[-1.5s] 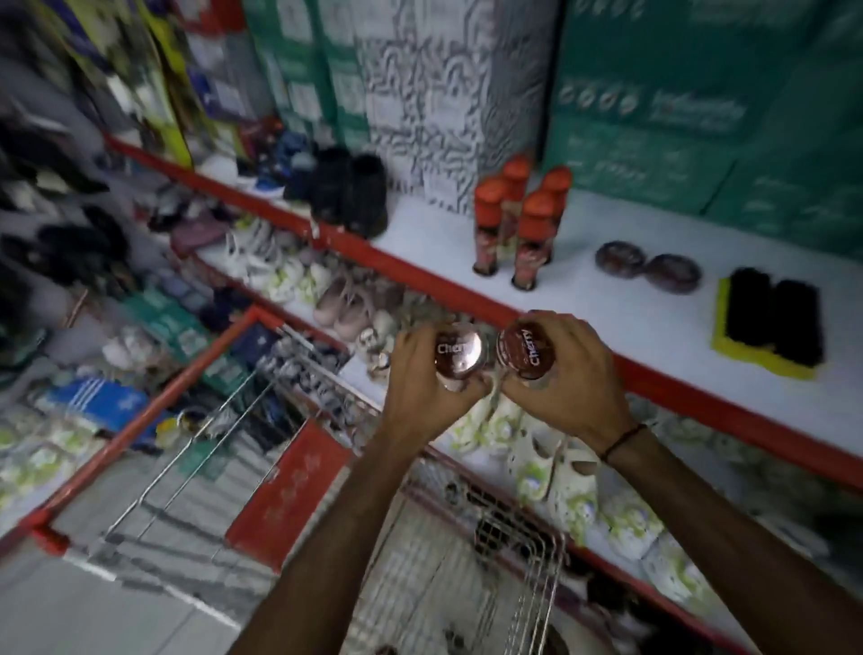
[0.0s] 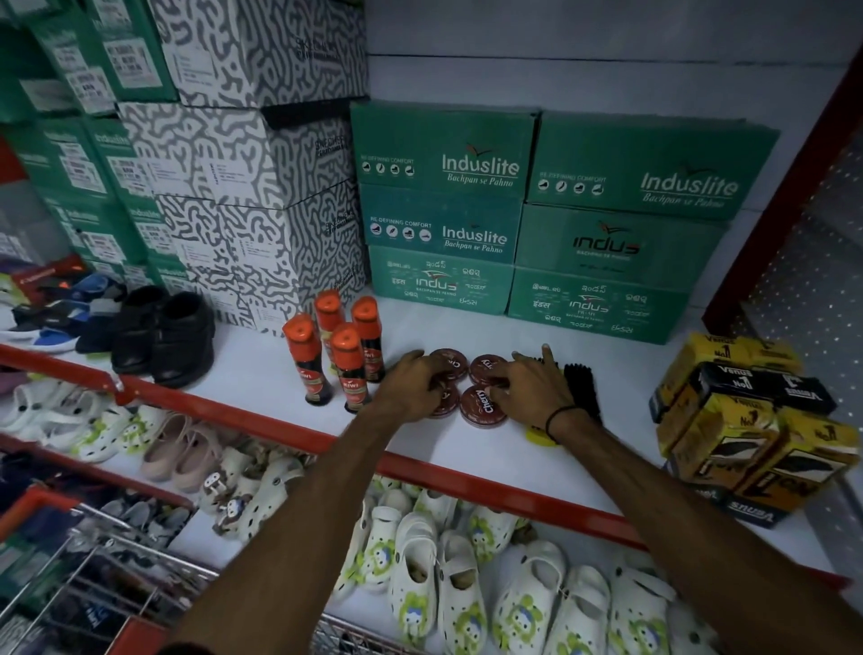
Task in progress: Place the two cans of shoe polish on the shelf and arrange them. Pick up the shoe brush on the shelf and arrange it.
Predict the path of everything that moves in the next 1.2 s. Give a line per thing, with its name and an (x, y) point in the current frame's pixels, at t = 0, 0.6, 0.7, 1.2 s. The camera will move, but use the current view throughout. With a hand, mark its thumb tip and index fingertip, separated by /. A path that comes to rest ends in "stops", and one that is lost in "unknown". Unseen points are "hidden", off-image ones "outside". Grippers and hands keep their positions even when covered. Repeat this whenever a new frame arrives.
yellow and black shoe brush pair: (577, 394) (577, 394) (577, 394) (557, 401)
left hand: (431, 386)/(452, 359) (436, 388)/(454, 359) (441, 384)/(458, 356) (547, 429)/(542, 376)
right hand: (489, 389)/(480, 367) (491, 389)/(483, 368) (502, 378)/(488, 355) (578, 400)/(582, 381)

